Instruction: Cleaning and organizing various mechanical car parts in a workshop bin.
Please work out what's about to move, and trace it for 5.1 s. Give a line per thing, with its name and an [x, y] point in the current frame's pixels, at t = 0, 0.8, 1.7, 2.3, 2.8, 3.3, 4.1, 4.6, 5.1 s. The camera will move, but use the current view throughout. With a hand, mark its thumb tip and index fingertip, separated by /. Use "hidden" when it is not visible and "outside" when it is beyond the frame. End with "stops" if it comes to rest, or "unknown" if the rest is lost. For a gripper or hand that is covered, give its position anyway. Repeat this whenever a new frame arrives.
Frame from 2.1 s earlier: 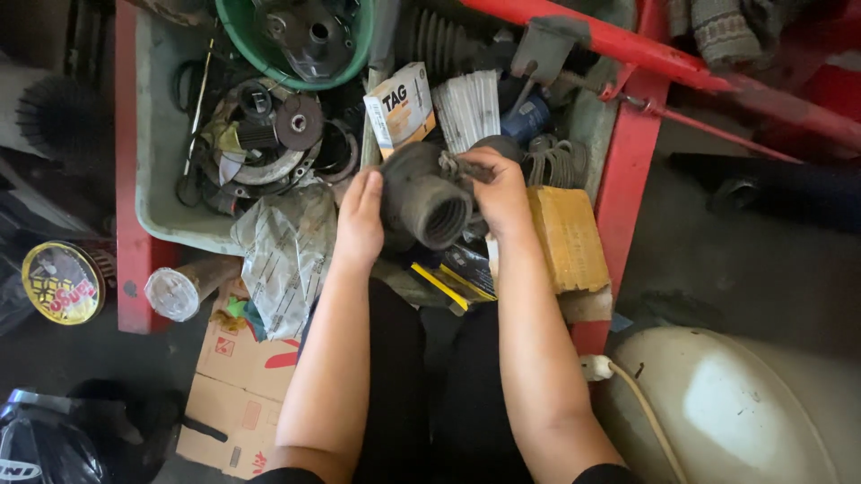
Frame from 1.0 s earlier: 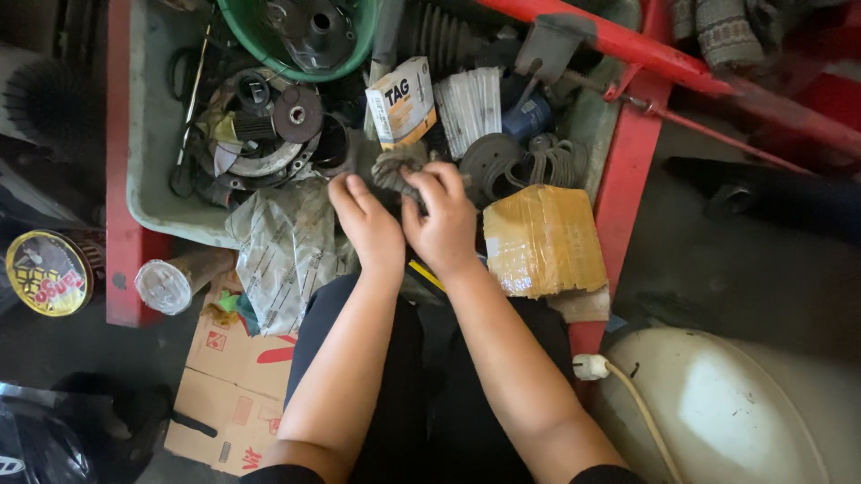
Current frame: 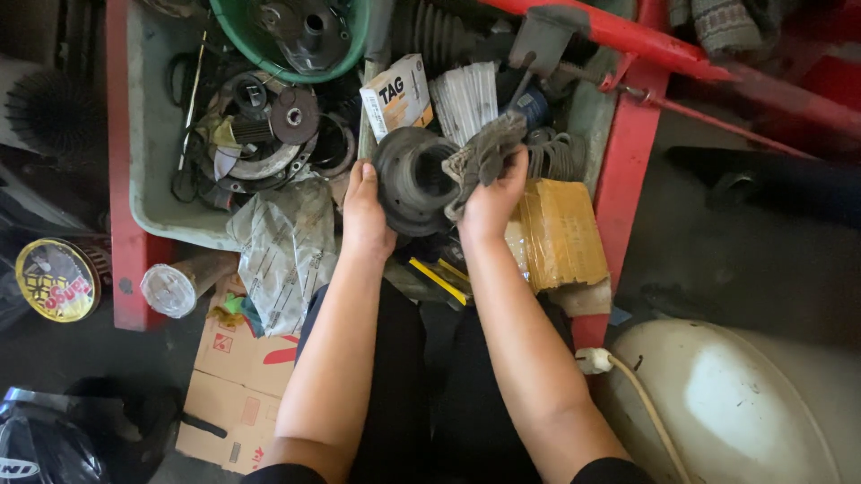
dark round metal pulley hub: [416, 180] [411, 206] [406, 220] stops
dirty grey rag: [482, 157] [419, 183] [495, 150] [490, 150] [502, 122] [483, 130] [511, 166] [491, 155] [477, 154]
multicolored cloth scraps: [235, 309] [235, 309] [235, 309] [235, 309] [235, 309] [235, 309] [235, 309] [235, 309] [231, 292]
left hand: [367, 164]/[383, 155] [389, 167]/[388, 164] [415, 193]/[408, 185] [410, 205]/[416, 178] [447, 301]/[465, 284] [450, 283]/[465, 260] [369, 254]/[361, 235] [259, 292]/[252, 293] [286, 307]/[227, 282]
right hand: [481, 150]/[496, 138] [431, 186]/[433, 170] [515, 131]/[514, 133] [516, 130]/[510, 127] [528, 130]/[526, 117] [503, 140]/[513, 122] [539, 177]/[534, 156] [524, 170]/[508, 154] [521, 169]/[508, 150]

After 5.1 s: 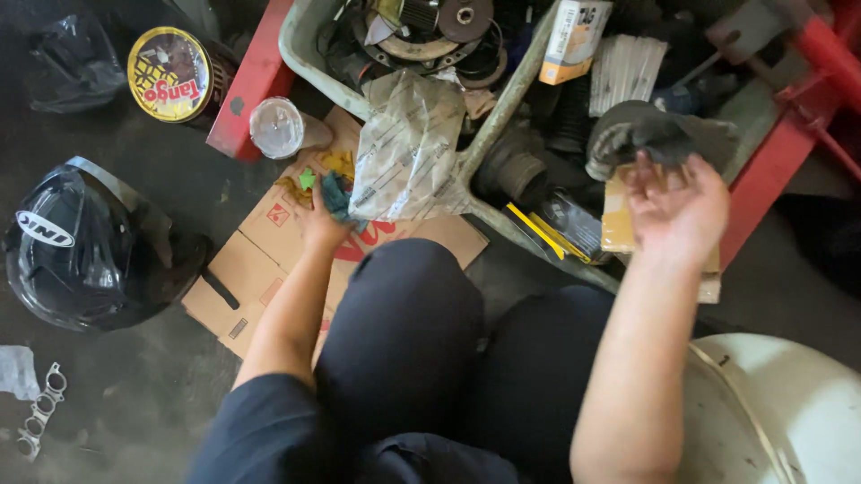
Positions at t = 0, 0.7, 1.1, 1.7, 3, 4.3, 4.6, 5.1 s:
dirty grey rag: [652, 137] [656, 145] [623, 149] [484, 134] [463, 146] [455, 111] hidden hidden
multicolored cloth scraps: [320, 186] [352, 220] [264, 206] [193, 169] [193, 169] hidden hidden hidden
stack of white paper packets: [626, 71] [626, 71] [626, 71] [626, 71] [626, 71] [587, 89] [584, 72] [570, 65]
left hand: [357, 224]/[320, 175] [359, 244]/[358, 213] [269, 222]/[245, 205] [282, 217]/[258, 207] [244, 111]/[218, 96] [479, 37]/[487, 3] [528, 25]/outside [534, 28]/outside
right hand: [697, 161]/[681, 145] [691, 157]/[678, 145] [647, 159]/[643, 147] [475, 151]/[492, 124] [420, 175]/[430, 147] [565, 88]/[601, 71] [596, 68]/[640, 55] [574, 75]/[593, 55]

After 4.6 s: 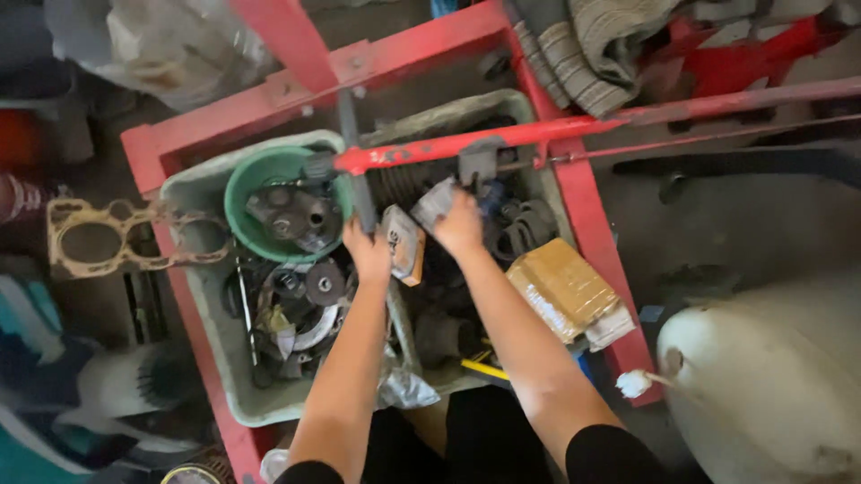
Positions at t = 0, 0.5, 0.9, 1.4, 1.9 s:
stack of white paper packets: [436, 204] [426, 206] [426, 206] [434, 216] [422, 246]
white and orange TAG box: [402, 245] [402, 245] [402, 245] [416, 249] [419, 292]
left hand: [378, 229]/[357, 213] [383, 225]/[366, 210] [386, 229]/[367, 213] [391, 222]/[378, 204] [394, 250]/[400, 239]
right hand: [439, 215]/[455, 183] [431, 225]/[430, 203] [429, 227]/[428, 197] [436, 218]/[460, 183] [424, 261]/[452, 225]

